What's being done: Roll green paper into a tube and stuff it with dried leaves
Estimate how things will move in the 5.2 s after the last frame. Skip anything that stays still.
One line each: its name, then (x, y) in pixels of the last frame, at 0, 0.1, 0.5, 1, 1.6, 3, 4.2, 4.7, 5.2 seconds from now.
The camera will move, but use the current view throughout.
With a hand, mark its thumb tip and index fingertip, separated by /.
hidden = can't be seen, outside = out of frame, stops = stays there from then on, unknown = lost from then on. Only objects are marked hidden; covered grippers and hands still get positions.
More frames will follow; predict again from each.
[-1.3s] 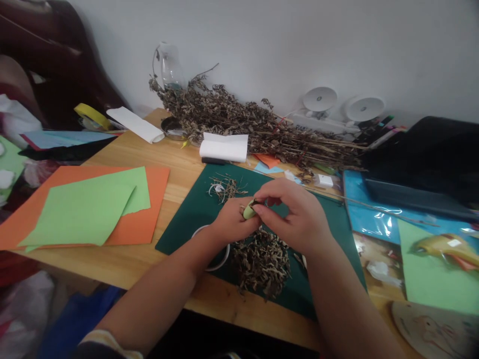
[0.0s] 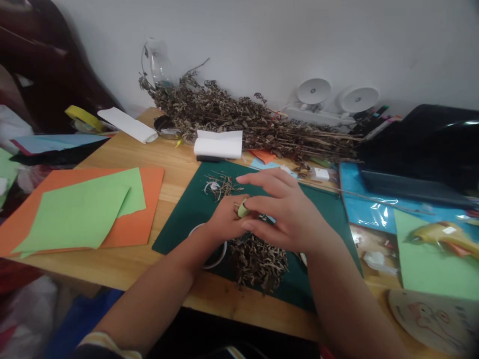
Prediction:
pinch of dried leaves: hidden hidden hidden (256, 223) (252, 186) (245, 194) stops
left hand: (260, 215)/(246, 220) (260, 215)/(248, 219) (257, 208)/(242, 217) (256, 207)/(243, 215) (255, 211)/(246, 218) stops
right hand: (246, 221)/(246, 215) (247, 223)/(245, 217) (279, 201)/(280, 198) (259, 224)/(256, 223) (251, 185)/(244, 182) (254, 203)/(247, 203) (258, 201)/(259, 205) (254, 204)/(247, 206) (257, 204)/(249, 208)

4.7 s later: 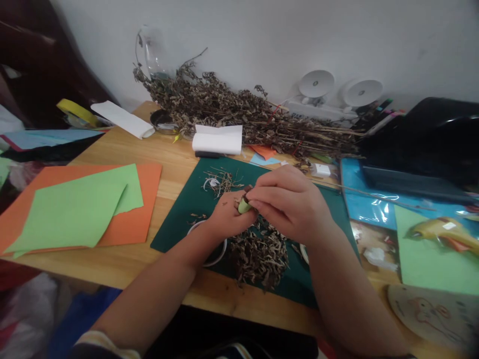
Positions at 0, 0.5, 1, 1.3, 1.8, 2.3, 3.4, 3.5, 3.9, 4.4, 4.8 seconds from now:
green paper tube: (244, 205) (245, 206) (245, 208) (246, 209) (246, 205) (248, 206) (247, 207) (247, 207) (248, 209) (255, 210) (257, 210)
pinch of dried leaves: (248, 192) (248, 192) (248, 200) (250, 200) (251, 200) (254, 204) (252, 201) (251, 201) hidden hidden hidden
left hand: (253, 207)/(245, 213) (254, 207)/(243, 214) (255, 208)/(246, 216) (260, 210)/(249, 218) (256, 210)/(247, 217) (257, 211)/(252, 216) (256, 207)/(248, 216) (257, 208)/(248, 216) (264, 213)/(249, 218) (261, 215)/(258, 216) (259, 213)/(261, 211)
right hand: (255, 201)/(248, 203) (259, 201)/(250, 205) (257, 203)/(253, 207) (258, 211)/(251, 210) (269, 211)/(256, 209) (271, 211)/(254, 204) (260, 203)/(254, 206) (258, 203)/(251, 205) (257, 219)/(251, 213) (246, 217)/(243, 207) (243, 208)/(239, 214)

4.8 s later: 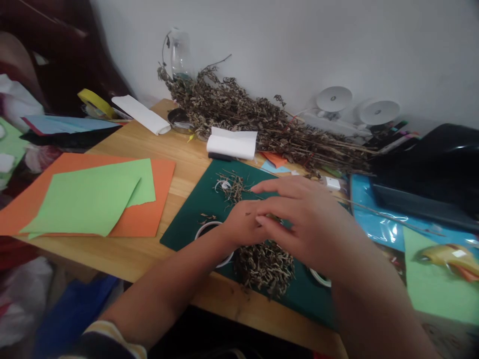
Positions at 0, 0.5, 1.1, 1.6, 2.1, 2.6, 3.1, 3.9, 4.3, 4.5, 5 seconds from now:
left hand: (273, 220)/(275, 218) (271, 220)/(265, 224) (272, 219)/(263, 223) (274, 216)/(259, 220) (274, 215)/(263, 221) (276, 215)/(262, 222) (275, 216)/(264, 221) (276, 217)/(262, 222) (277, 218)/(262, 224) (274, 217)/(267, 222) (272, 215)/(272, 217)
right hand: (265, 213)/(259, 218) (290, 213)/(279, 210) (305, 203)/(295, 201) (275, 218)/(273, 221) (285, 206)/(279, 208) (292, 205)/(287, 203) (284, 207)/(279, 211) (293, 187)/(289, 188) (265, 187)/(259, 189) (257, 197)/(263, 201) (260, 207)/(263, 216)

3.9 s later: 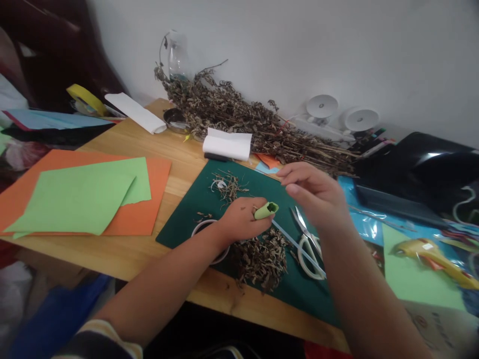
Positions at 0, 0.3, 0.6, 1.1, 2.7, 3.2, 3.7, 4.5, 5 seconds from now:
green paper tube: (266, 210) (266, 213) (262, 212) hidden hidden (259, 206) (249, 187) (115, 197) (136, 195)
left hand: (270, 214)/(256, 219) (271, 215)/(257, 221) (268, 215)/(261, 219) (266, 213)/(266, 215) unknown
right hand: (285, 185)/(283, 186) (260, 186)/(254, 188) (254, 194)/(259, 198) (256, 204)/(259, 212) (233, 203)/(224, 202) (273, 194)/(266, 200) (290, 172)/(272, 168) (196, 219)/(196, 209) (204, 214)/(203, 206)

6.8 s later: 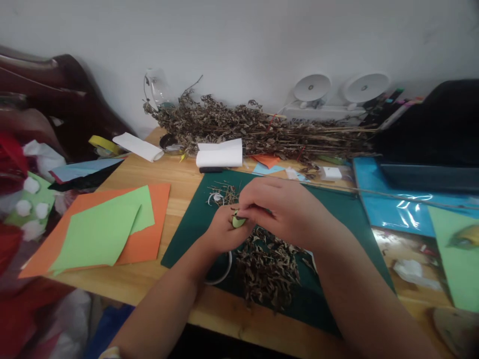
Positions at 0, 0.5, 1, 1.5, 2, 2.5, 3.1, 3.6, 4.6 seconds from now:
right hand: (241, 210)/(245, 218) (237, 218)/(238, 226) (245, 219)/(240, 223) (252, 212)/(248, 221) (249, 217)/(250, 225) (252, 213)/(243, 216) (247, 231)/(241, 228) (244, 218)/(243, 221) (252, 215)/(249, 213)

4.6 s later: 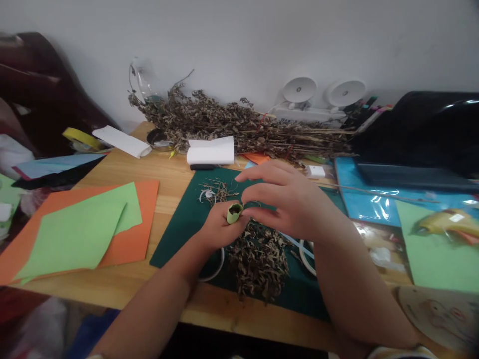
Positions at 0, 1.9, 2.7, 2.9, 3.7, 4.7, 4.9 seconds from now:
pinch of dried leaves: hidden hidden (274, 194) (246, 182) (228, 205) (235, 214) (242, 211)
right hand: (245, 209)/(241, 207) (255, 202)/(249, 207) (272, 199)/(271, 196) (249, 190)/(252, 185) (234, 208)/(237, 211) (250, 218)/(241, 218) (248, 215)/(234, 210)

